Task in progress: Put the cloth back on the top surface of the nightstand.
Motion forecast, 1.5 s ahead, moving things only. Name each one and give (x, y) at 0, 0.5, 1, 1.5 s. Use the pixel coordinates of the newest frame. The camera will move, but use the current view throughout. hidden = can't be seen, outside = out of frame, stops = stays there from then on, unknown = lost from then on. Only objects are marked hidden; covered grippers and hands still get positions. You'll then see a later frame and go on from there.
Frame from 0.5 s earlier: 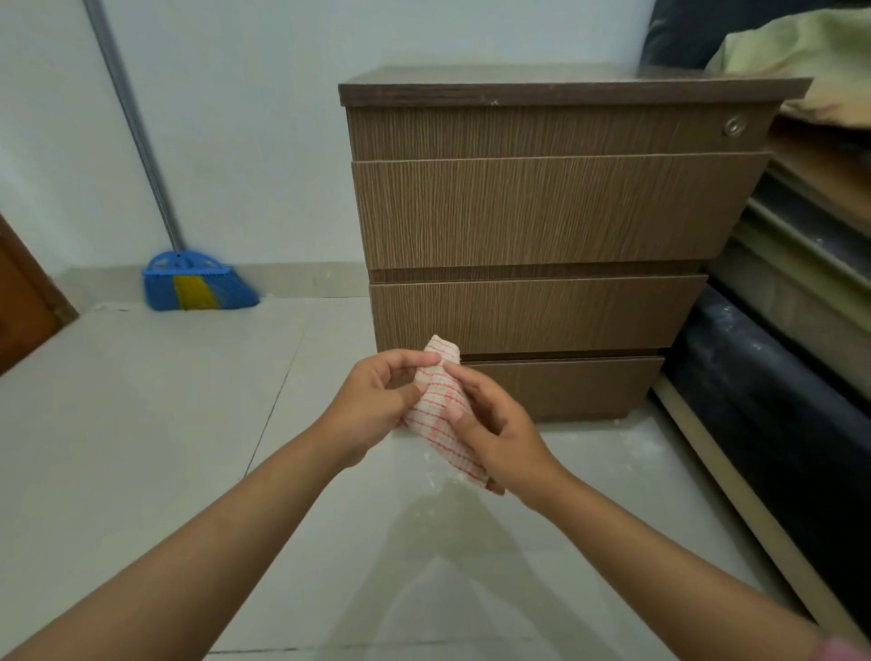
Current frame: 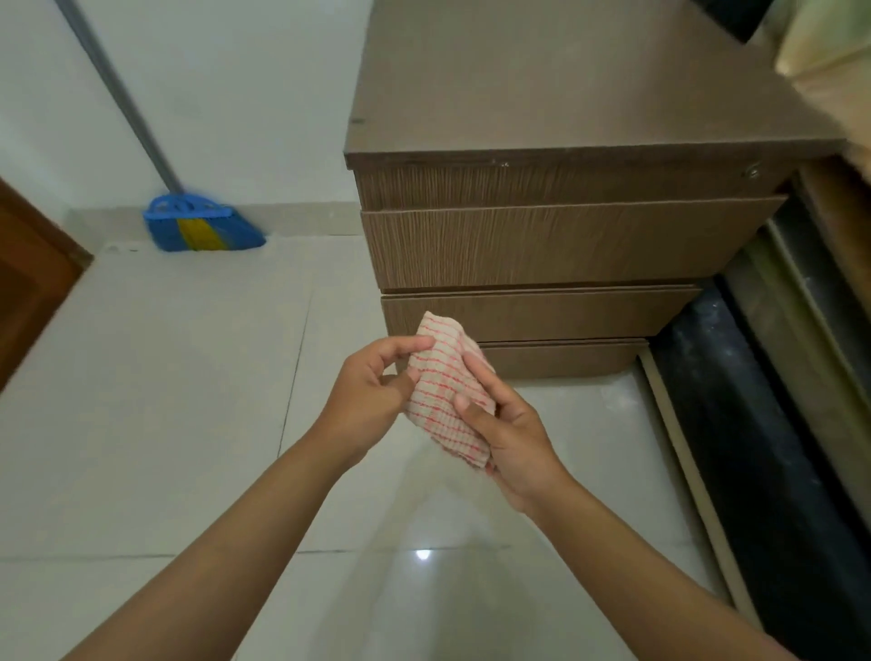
red and white checked cloth: (449, 390) hidden hidden outside

